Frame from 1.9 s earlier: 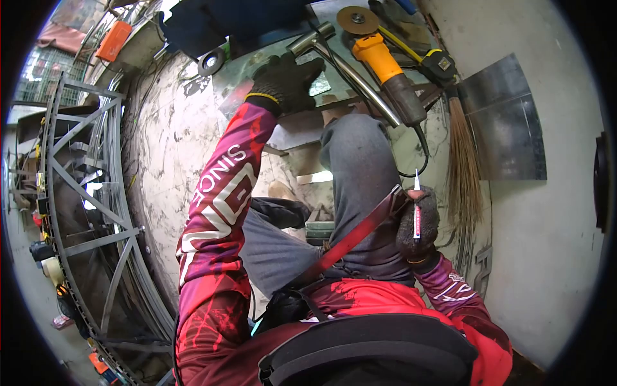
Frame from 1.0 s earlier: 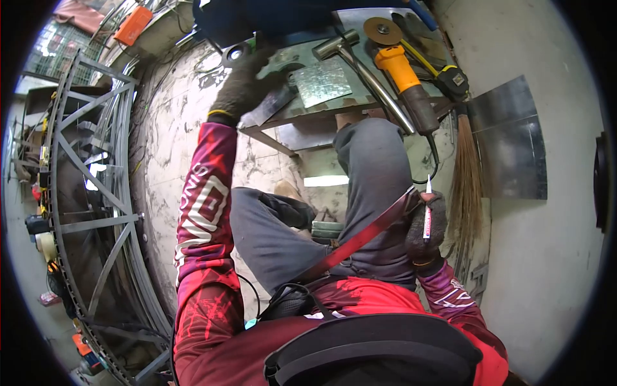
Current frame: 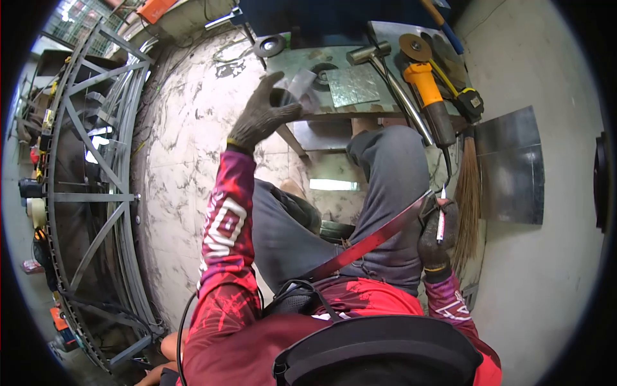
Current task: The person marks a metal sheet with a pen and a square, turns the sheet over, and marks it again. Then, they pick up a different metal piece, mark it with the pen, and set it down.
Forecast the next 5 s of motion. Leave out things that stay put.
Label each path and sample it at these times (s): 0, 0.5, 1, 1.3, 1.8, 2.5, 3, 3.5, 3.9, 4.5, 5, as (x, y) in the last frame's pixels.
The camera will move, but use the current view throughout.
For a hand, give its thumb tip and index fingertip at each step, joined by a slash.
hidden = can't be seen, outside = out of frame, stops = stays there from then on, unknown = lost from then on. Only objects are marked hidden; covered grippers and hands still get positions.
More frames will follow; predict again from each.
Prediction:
white marker pen: (442, 217) (438, 255) (453, 184) (439, 189) (454, 161) (430, 185) (445, 172) (435, 190) (431, 210) (426, 204) (426, 208)
small square metal sheet: (298, 92) (321, 125) (385, 153) (390, 169) (407, 178) (404, 171) stops
left hand: (300, 110)/(285, 77) (274, 128)/(329, 110) (390, 190)/(359, 122) (390, 196)/(361, 144) (402, 196)/(403, 185) (398, 183)/(402, 164) (399, 174)/(395, 180) (397, 181)/(401, 159) stops
right hand: (439, 214)/(440, 202) (429, 254)/(438, 241) (435, 197)/(449, 166) (413, 184)/(426, 167) (432, 157)/(442, 144) (403, 175)/(416, 167) (426, 157)/(428, 151) (419, 170)/(418, 171) (401, 197)/(400, 188) (404, 199)/(402, 178) (403, 197)/(403, 183)

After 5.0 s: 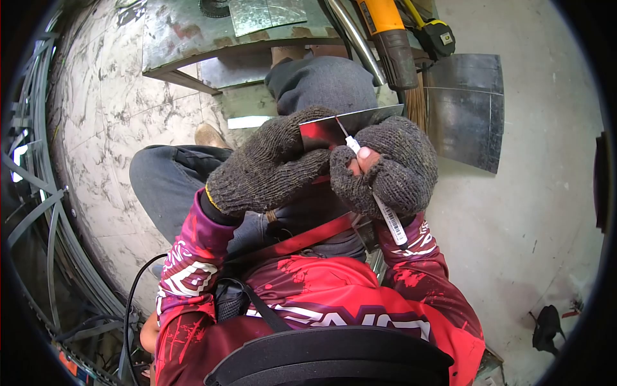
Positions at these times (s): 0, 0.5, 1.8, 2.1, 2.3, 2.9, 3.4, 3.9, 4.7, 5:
white marker pen: (375, 189) (376, 189) (376, 220) (359, 256) (350, 246) (435, 241) (415, 195) (406, 182) (392, 183) (393, 185)
small square metal sheet: (345, 141) (345, 141) (305, 150) (331, 142) (331, 137) (332, 184) (342, 168) (348, 157) stops
left hand: (329, 160)/(336, 123) (329, 159)/(338, 133) (276, 150)/(293, 125) (305, 190)/(343, 136) (336, 182)/(340, 150) (310, 201)/(312, 179) (329, 161)/(325, 124) (336, 150)/(331, 116) (338, 152)/(326, 136) (337, 151)/(325, 136)
right hand: (340, 172)/(340, 150) (347, 167)/(341, 147) (354, 188)/(355, 189) (342, 213)/(341, 229) (324, 213)/(329, 218) (405, 234)/(420, 195) (375, 170)/(403, 152) (384, 163)/(388, 149) (367, 144)/(372, 133) (365, 142)/(371, 130)

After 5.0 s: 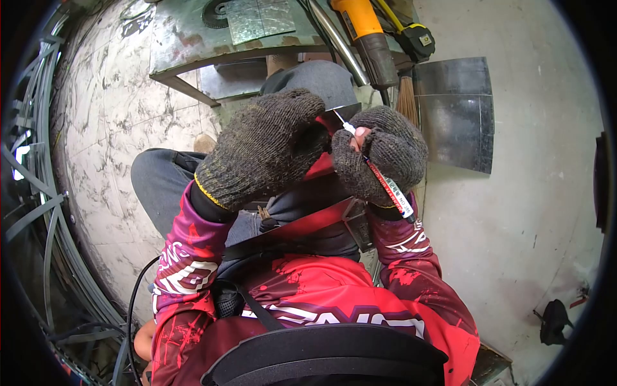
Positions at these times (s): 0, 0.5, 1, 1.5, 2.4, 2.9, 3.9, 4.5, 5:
white marker pen: (378, 171) (376, 171) (381, 169) (426, 151) (409, 175) (372, 166) (359, 179) stops
small square metal sheet: (329, 142) (328, 142) (329, 141) (306, 106) (315, 144) (318, 139) stops
left hand: (320, 134)/(309, 120) (319, 135)/(310, 121) (320, 135)/(312, 116) (289, 107)/(288, 89) (306, 147)/(308, 128) (310, 141)/(304, 115) (313, 142)/(317, 121) stops
right hand: (349, 132)/(354, 121) (347, 130)/(354, 117) (351, 129)/(362, 115) (396, 116)/(413, 108) (375, 141)/(389, 128) (333, 142)/(346, 126) (316, 158)/(329, 146) stops

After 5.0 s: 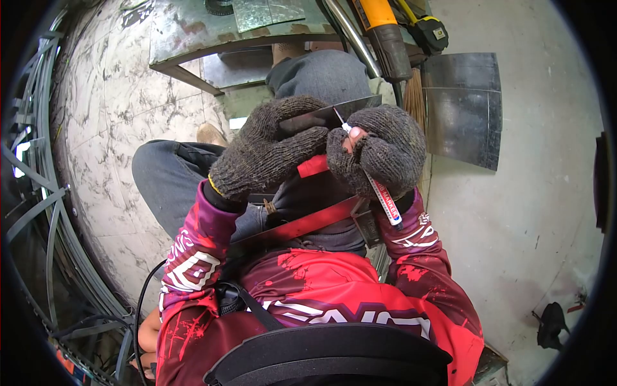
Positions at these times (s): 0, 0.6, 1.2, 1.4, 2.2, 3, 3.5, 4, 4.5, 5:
white marker pen: (372, 176) (384, 170) (406, 164) (446, 162) (404, 172) (368, 166) (365, 165) (366, 164) (429, 168) (414, 196)
small square metal sheet: (331, 133) (328, 133) (321, 72) (322, 95) (323, 145) (321, 134) (320, 134) (320, 134) (309, 121) (275, 115)
left hand: (325, 139)/(326, 114) (316, 132)/(314, 108) (299, 103)/(296, 77) (200, 134)/(240, 51) (319, 140)/(323, 138) (320, 135)/(328, 118) (321, 139)/(330, 115) (321, 139)/(329, 114) (292, 128)/(301, 105) (244, 142)/(255, 102)
right hand: (329, 149)/(340, 142) (347, 144)/(354, 127) (354, 139)/(391, 113) (384, 133)/(423, 111) (357, 149)/(373, 125) (327, 142)/(337, 129) (324, 138)/(338, 135) (323, 147)/(331, 136) (399, 129)/(421, 124) (376, 172)/(398, 161)

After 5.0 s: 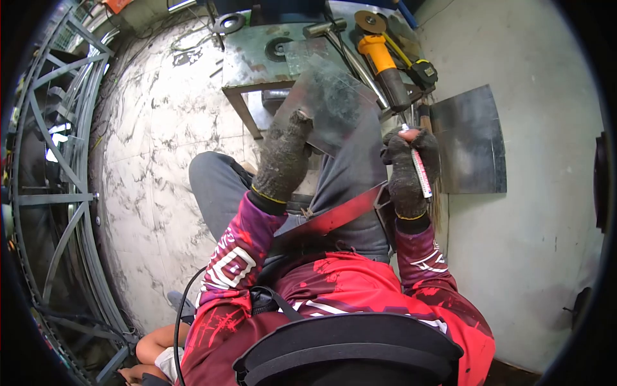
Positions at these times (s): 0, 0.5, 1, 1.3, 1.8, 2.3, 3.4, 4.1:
white marker pen: (416, 160) (415, 140) (392, 124) (424, 144) (432, 194) (423, 135) (412, 121) (409, 117)
small square metal sheet: (326, 106) (351, 123) (351, 149) (336, 145) (348, 141) (348, 137) (353, 134) (353, 134)
steel try square: (335, 216) (335, 216) (335, 216) (335, 216) (358, 208) (344, 157) (345, 151) (345, 151)
left hand: (309, 116)/(313, 102) (329, 144)/(340, 128) (327, 153)/(333, 155) (320, 151)/(323, 159) (328, 157)/(335, 154) (320, 160)/(333, 152) (337, 164)/(345, 149) (334, 165)/(344, 149)
right hand: (388, 147)/(401, 136) (381, 139)/(396, 119) (373, 130)/(368, 106) (405, 138)/(411, 128) (419, 184)/(422, 178) (407, 130)/(410, 121) (400, 113)/(401, 106) (397, 111)/(400, 101)

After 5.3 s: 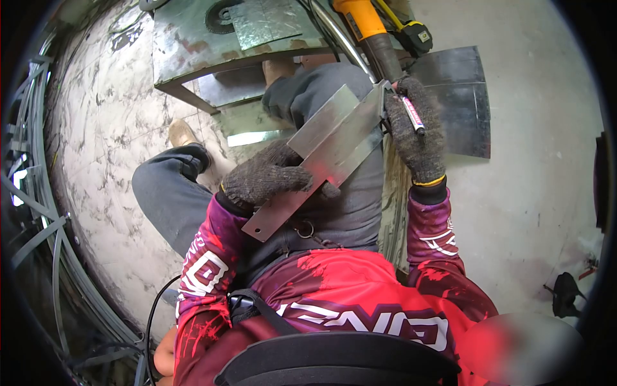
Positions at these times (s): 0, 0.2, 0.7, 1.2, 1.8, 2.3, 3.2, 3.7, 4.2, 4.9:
steel try square: (323, 162) (323, 162) (322, 162) (322, 162) (320, 165) (325, 165) (322, 167) (317, 172) stops
right hand: (393, 99)/(398, 86) (393, 99)/(398, 86) (393, 98)/(397, 85) (392, 98)/(396, 85) (393, 98)/(396, 87) (396, 99)/(399, 89) (391, 98)/(396, 84) (390, 101)/(394, 86) (388, 111)/(391, 92) (389, 102)/(392, 85)

